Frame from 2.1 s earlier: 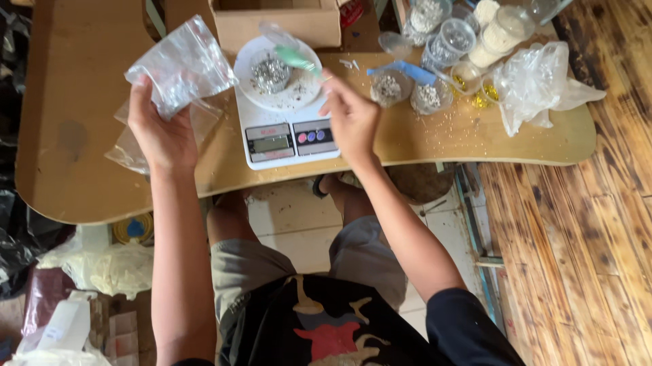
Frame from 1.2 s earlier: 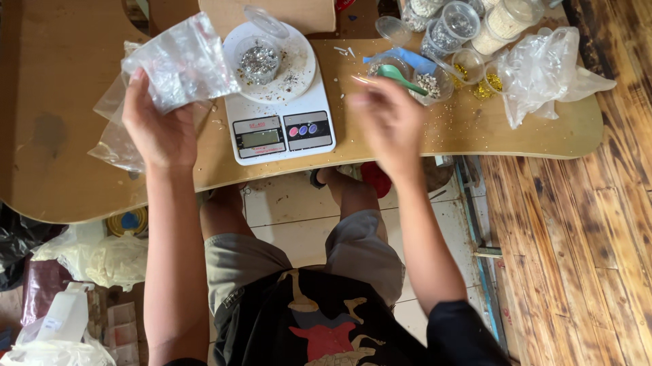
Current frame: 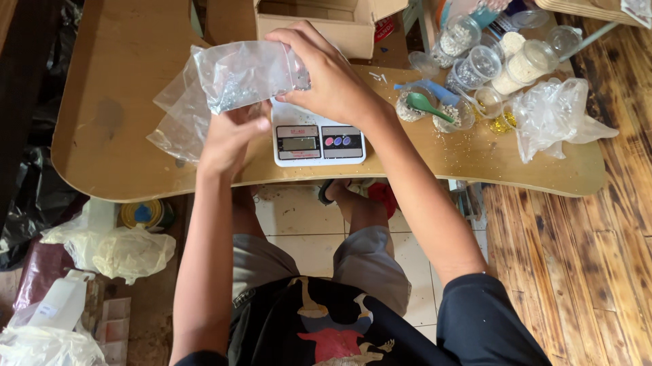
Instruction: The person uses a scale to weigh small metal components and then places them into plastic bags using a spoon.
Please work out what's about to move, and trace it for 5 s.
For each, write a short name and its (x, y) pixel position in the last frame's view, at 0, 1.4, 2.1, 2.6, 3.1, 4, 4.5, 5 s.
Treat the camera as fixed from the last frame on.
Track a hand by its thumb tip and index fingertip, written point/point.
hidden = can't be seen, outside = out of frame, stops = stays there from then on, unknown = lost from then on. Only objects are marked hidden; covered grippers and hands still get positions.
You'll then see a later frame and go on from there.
clear zip bag: (248, 74) (280, 52) (287, 46) (296, 39) (297, 38) (204, 52) (116, 81) (167, 97)
small clear hinged-lid cup of metal bits: hidden (304, 87) (303, 87) (303, 86) (305, 86) (319, 85) stops
left hand: (272, 122)/(264, 100) (300, 64)/(278, 35) (307, 66)/(291, 34) (315, 68)/(292, 37) (317, 66)/(294, 32) (207, 69)/(174, 28) (78, 107)/(79, 92) (156, 88)/(127, 78)
right hand: (280, 99)/(267, 41) (332, 50)/(327, 51) (330, 50)/(325, 53) (332, 51)/(326, 56) (334, 52)/(328, 57) (359, 59)/(353, 57) (392, 104)/(395, 94) (399, 119)/(398, 110)

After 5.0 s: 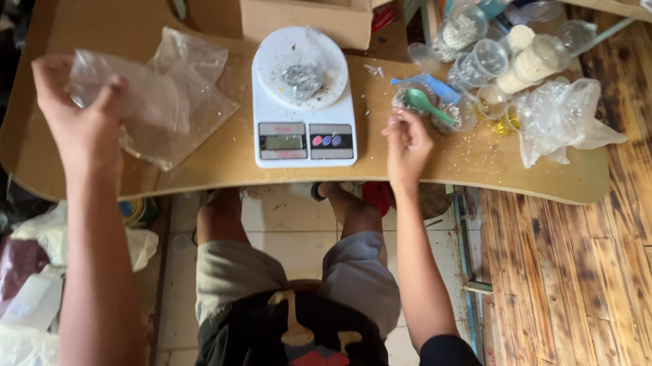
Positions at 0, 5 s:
clear zip bag: (130, 94) (162, 111)
left hand: (118, 83)/(80, 72) (110, 48)/(101, 56)
right hand: (393, 121)/(393, 112) (374, 126)/(373, 116)

